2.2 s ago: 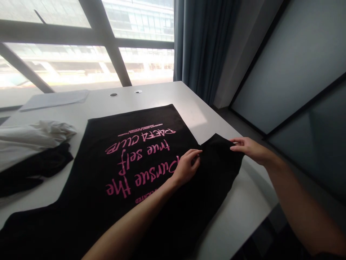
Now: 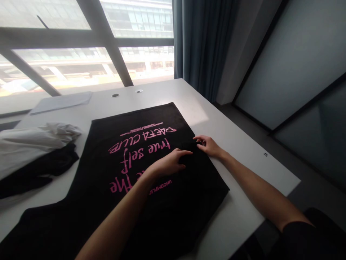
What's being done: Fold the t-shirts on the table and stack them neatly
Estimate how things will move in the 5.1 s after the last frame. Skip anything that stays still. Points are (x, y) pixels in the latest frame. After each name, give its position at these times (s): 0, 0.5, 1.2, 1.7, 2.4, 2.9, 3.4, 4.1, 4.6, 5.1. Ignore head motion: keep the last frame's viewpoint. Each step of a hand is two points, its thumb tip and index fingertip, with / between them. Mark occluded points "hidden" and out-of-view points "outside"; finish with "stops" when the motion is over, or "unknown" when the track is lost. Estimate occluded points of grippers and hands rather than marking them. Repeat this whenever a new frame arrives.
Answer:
left hand: (185, 169)/(192, 154) (201, 167)/(202, 153) (202, 169)/(203, 154) unknown
right hand: (198, 146)/(193, 140) (200, 142)/(194, 140) (201, 140)/(194, 136) (202, 138)/(196, 135) (199, 141)/(196, 140) (198, 143)/(195, 139) (198, 143)/(195, 140) (198, 143)/(195, 140) (198, 143)/(195, 140) (205, 135)/(198, 133)

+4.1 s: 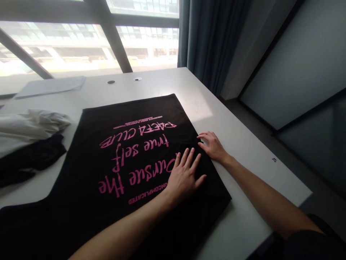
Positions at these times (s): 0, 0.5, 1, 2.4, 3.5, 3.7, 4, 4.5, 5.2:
black t-shirt with pink lettering: (138, 159) (138, 160) (138, 160) (140, 161) (151, 161) (151, 161) (151, 161) (148, 158) (146, 159)
left hand: (206, 176)/(201, 155) (204, 171)/(200, 153) (195, 162)/(189, 147) (228, 232)/(235, 201) (155, 204)/(161, 183) (80, 222)/(86, 201) outside outside outside
right hand: (200, 143)/(196, 139) (200, 143)/(197, 139) (209, 135)/(201, 131) (197, 149)/(192, 137) (198, 149)/(194, 138) (195, 150)/(189, 137) (147, 174)/(134, 165) (53, 228)/(43, 233) (13, 214)/(31, 218)

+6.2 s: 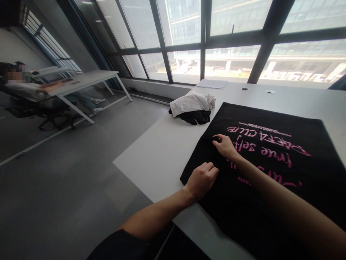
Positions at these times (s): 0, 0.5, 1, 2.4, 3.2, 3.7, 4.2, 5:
left hand: (216, 174)/(216, 175) (209, 155)/(213, 153) (207, 146)/(209, 137) (220, 152)/(219, 141) (209, 147)/(207, 138) (207, 141)/(205, 130) (215, 150)/(215, 138) (231, 163)/(228, 166)
right hand: (213, 141)/(211, 137) (216, 143)/(212, 134) (224, 142)/(221, 131) (313, 190)/(320, 177) (312, 192)/(319, 180) (311, 191)/(317, 179) (311, 191)/(317, 177) (293, 162)/(282, 153)

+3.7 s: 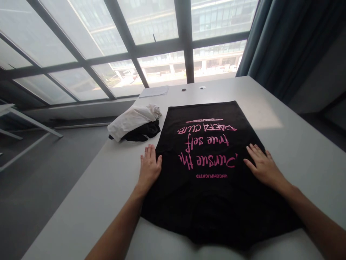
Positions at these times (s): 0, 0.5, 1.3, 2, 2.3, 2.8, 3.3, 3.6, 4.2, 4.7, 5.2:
left hand: (161, 156)/(155, 145) (172, 161)/(169, 149) (183, 171)/(183, 174) (179, 195)/(194, 191) (180, 197)/(194, 197) (164, 164)/(173, 168) (148, 151)/(155, 146) (146, 152)/(150, 147) (156, 154)/(159, 152) (159, 155)/(162, 152) (203, 178)/(208, 172)
right hand: (245, 159)/(246, 146) (245, 158)/(245, 146) (222, 148)/(216, 142) (159, 139)/(151, 145) (163, 140)/(155, 143) (177, 132)/(165, 137) (178, 132)/(167, 136) (176, 134)/(168, 136) (174, 137)/(169, 136) (178, 125)/(168, 124) (289, 130)/(270, 128)

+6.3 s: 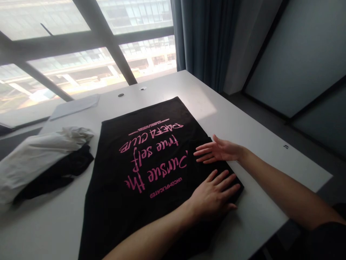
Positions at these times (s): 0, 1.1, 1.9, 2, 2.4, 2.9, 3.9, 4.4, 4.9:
left hand: (239, 209)/(241, 187) (222, 173)/(227, 167) (193, 151)/(193, 143) (190, 149)/(193, 143) (191, 148)/(199, 145) (190, 147)/(199, 144) (123, 224)/(129, 200) outside/(129, 230) outside/(140, 254)
right hand: (212, 133)/(199, 147) (218, 125)/(203, 129) (218, 125)/(204, 131) (219, 127)/(205, 137) (229, 190)/(213, 179) (237, 234)/(225, 205) (214, 192)/(207, 172) (213, 196)/(204, 180) (222, 220)/(208, 203)

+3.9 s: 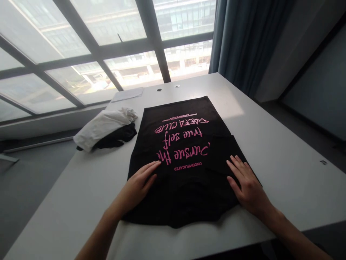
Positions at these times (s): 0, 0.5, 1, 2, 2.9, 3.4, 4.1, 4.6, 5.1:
left hand: (157, 176)/(162, 162) (153, 203)/(158, 184) (157, 234)/(163, 202) (158, 225)/(165, 205) (158, 227)/(164, 206) (155, 231)/(158, 220) (155, 230)/(157, 221) (152, 227)/(156, 220) (152, 218)/(156, 218)
right hand: (229, 178)/(226, 160) (227, 183)/(221, 167) (232, 205)/(222, 186) (233, 205)/(222, 189) (234, 204)/(224, 189) (239, 201)/(231, 199) (239, 201)/(232, 196) (240, 201)/(233, 195) (243, 195)/(235, 195)

